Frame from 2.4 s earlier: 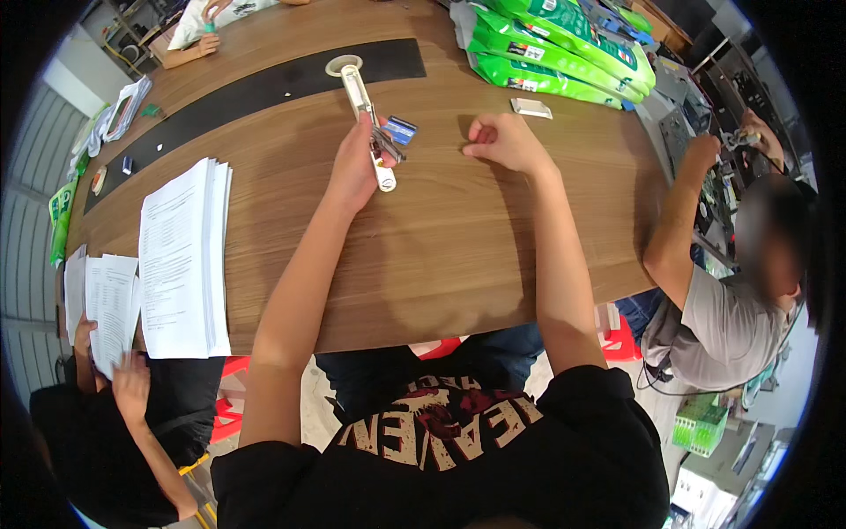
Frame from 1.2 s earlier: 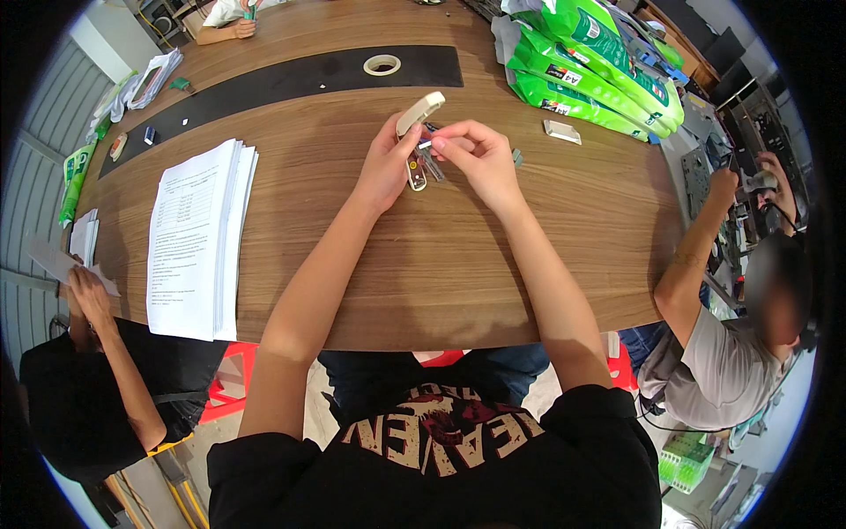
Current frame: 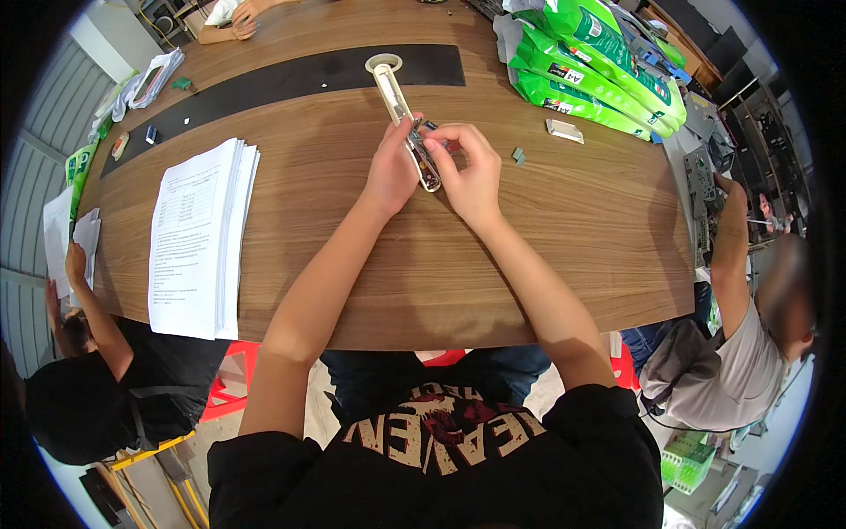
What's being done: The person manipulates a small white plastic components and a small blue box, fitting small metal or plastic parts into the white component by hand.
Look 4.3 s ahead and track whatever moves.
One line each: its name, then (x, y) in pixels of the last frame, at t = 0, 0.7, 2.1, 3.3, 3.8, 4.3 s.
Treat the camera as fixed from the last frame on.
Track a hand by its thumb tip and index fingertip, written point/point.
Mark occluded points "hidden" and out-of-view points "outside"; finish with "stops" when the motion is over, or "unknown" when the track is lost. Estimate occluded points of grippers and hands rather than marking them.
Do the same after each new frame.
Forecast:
left hand: (400, 119)/(420, 117) (390, 115)/(423, 115) (404, 119)/(426, 120) (394, 119)/(425, 121) (382, 120)/(410, 116) (390, 121)/(413, 116)

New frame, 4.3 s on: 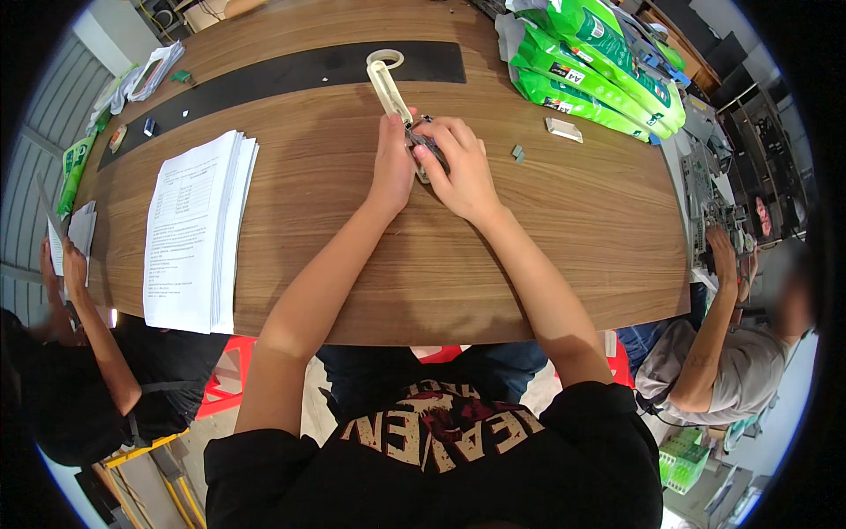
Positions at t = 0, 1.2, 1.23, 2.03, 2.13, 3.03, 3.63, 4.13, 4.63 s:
white stapler: (400, 119) (392, 125) (392, 125) (402, 126) (416, 127) (427, 129) (415, 139) (446, 125) (464, 125)
small blue staple box: (426, 120) (425, 131) (425, 131) (431, 135) (441, 131) (438, 130) (436, 129) hidden hidden
left hand: (390, 116)/(413, 111) (371, 110)/(404, 109) (371, 110)/(403, 110) (384, 108)/(417, 111) (395, 109)/(430, 115) (402, 117)/(406, 102) (364, 107)/(389, 103) (373, 107)/(385, 103) (427, 130)/(422, 111)
right hand: (423, 150)/(421, 136) (430, 149)/(423, 144) (432, 149)/(424, 145) (440, 134)/(428, 122) (455, 122)/(440, 106) (425, 148)/(443, 110) (435, 136)/(425, 114) (443, 134)/(434, 113) (463, 125)/(465, 109)

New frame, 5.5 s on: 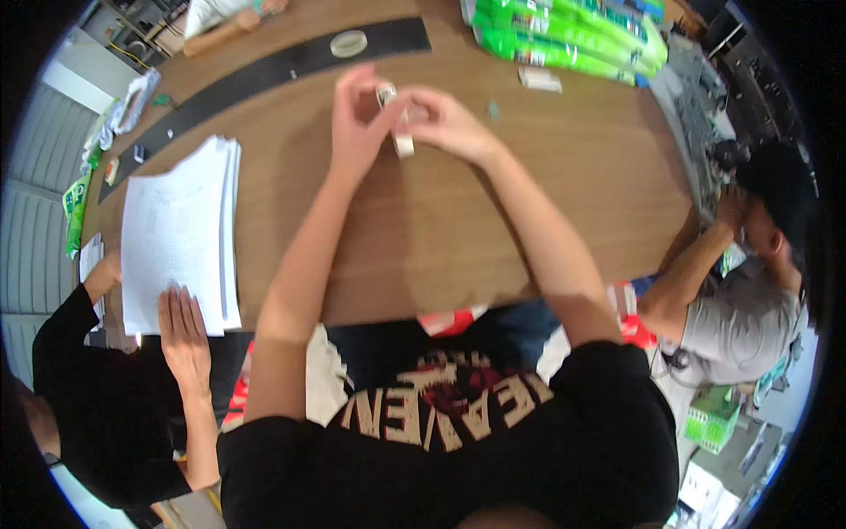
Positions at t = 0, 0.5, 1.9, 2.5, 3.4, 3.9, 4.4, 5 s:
white stapler: (397, 122) (669, 253) (512, 320) (493, 330) (525, 314) (515, 335) (505, 339) (503, 331)
left hand: (394, 97)/(371, 69) (496, 364)/(504, 359) (430, 354)/(427, 350) (432, 315)/(426, 315) (488, 309)/(485, 306) (487, 328)/(489, 320) (495, 326)/(497, 321) (485, 340)/(487, 315)
right hand: (397, 123)/(392, 94) (692, 303)/(666, 195) (521, 318)/(504, 301) (505, 322)/(481, 319) (527, 326)/(517, 299) (514, 351)/(497, 322) (502, 353)/(497, 325) (501, 340)/(499, 316)

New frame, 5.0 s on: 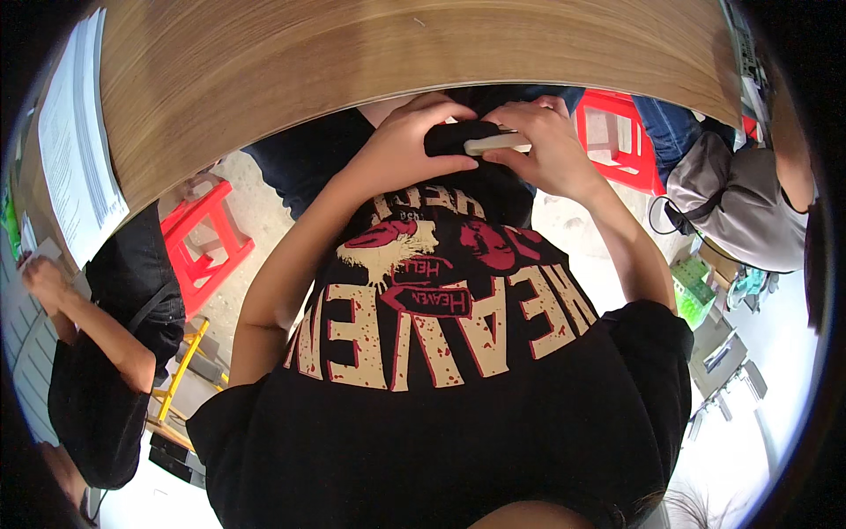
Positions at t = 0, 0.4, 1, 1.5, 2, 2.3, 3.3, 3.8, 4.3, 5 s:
white stapler: (496, 143) (494, 149) (498, 147) (488, 143) (479, 146) (481, 145) (510, 123) (504, 135) (500, 133) (496, 136)
left hand: (470, 155)/(471, 118) (463, 154)/(456, 128) (468, 118)/(461, 114) (471, 131)/(461, 120) (467, 156)/(454, 136) (462, 147)/(454, 129) (457, 124)/(452, 125) (470, 138)/(464, 132) (472, 143)/(466, 128) (478, 152)/(470, 141)
right hand: (493, 156)/(490, 121) (485, 163)/(478, 126) (488, 164)/(483, 131) (479, 149)/(477, 132) (471, 158)/(471, 125) (472, 153)/(471, 125) (507, 129)/(492, 121) (490, 141)/(489, 125) (497, 137)/(490, 130) (495, 130)/(483, 124)

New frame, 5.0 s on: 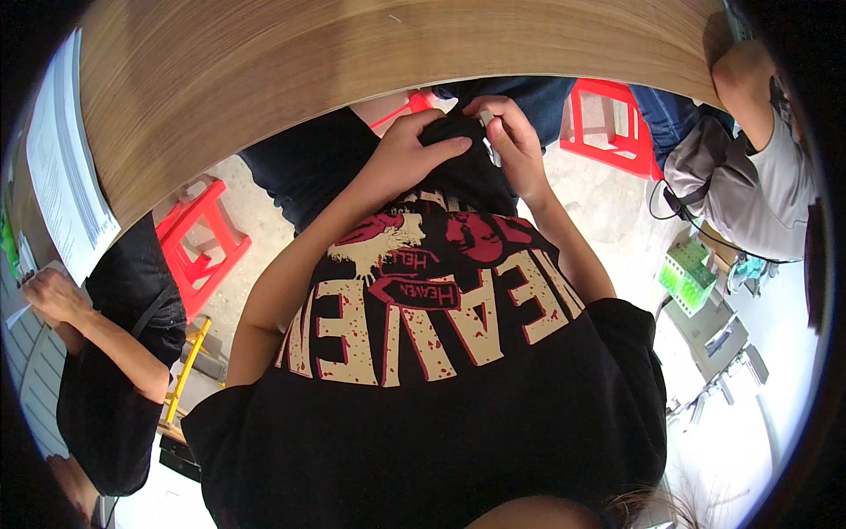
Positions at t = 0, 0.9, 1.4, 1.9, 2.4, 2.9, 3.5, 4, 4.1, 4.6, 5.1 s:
white stapler: (488, 127) (539, 121) (540, 123) (539, 124) (541, 127) (606, 142) outside hidden hidden hidden hidden
left hand: (469, 144)/(462, 132) (460, 142)/(451, 129) (447, 132)/(447, 122) (413, 186)/(414, 183) (422, 172)/(441, 152) (505, 158)/(523, 143) outside unknown
right hand: (487, 121)/(474, 114) (601, 98)/(567, 83) (601, 100)/(569, 86) (596, 103)/(566, 89) (597, 106)/(573, 93) (668, 155)/(659, 135) (755, 108)/(711, 10) unknown

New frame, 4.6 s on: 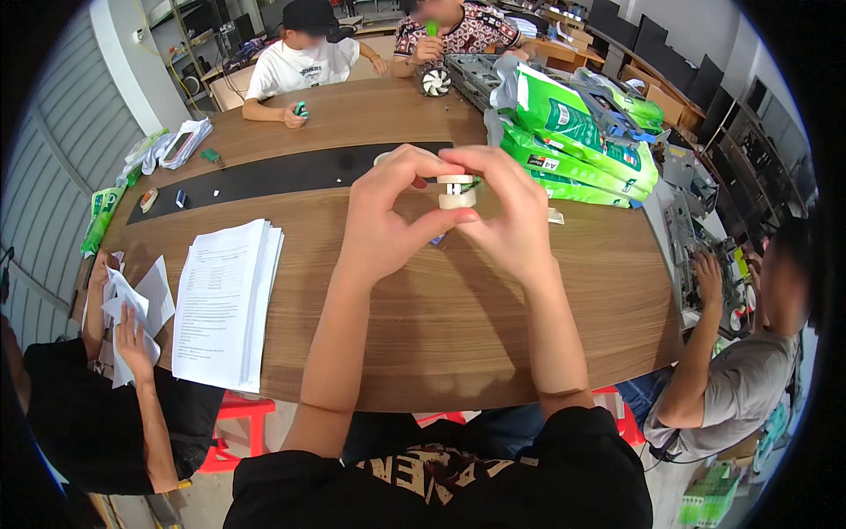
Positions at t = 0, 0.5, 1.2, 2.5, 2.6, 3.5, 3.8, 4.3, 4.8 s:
white stapler: (456, 192) (451, 192) (450, 181) (460, 183) (463, 186) (463, 177) (453, 195) (466, 193) (481, 211)
left hand: (470, 218)/(456, 176) (465, 212)/(452, 177) (456, 208)/(446, 149) (449, 181)/(434, 147) (449, 183)/(434, 150) (442, 187)/(432, 128) (448, 206)/(444, 164) (455, 213)/(447, 164) (481, 255)/(442, 138)
right hand: (441, 212)/(450, 152) (445, 204)/(449, 161) (445, 206)/(456, 151) (481, 167)/(456, 137) (483, 166)/(456, 139) (475, 199)/(471, 155) (471, 227)/(469, 165) (494, 210)/(476, 158) (532, 252)/(447, 159)

